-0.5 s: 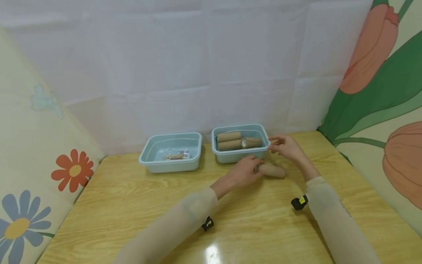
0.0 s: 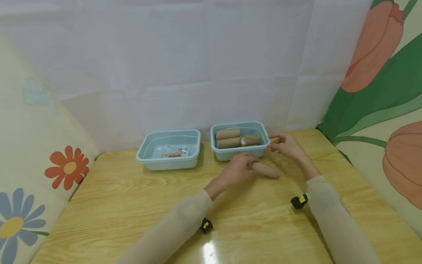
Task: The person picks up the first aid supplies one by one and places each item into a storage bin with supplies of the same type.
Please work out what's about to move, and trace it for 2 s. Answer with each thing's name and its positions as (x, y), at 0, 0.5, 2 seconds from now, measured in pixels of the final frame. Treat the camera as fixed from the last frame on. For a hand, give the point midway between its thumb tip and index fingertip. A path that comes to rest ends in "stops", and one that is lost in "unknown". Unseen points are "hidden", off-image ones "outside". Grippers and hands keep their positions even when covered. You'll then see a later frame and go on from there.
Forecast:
tan bandage roll: (265, 170) (263, 164) (233, 139)
left hand: (243, 166) (242, 160) (211, 138)

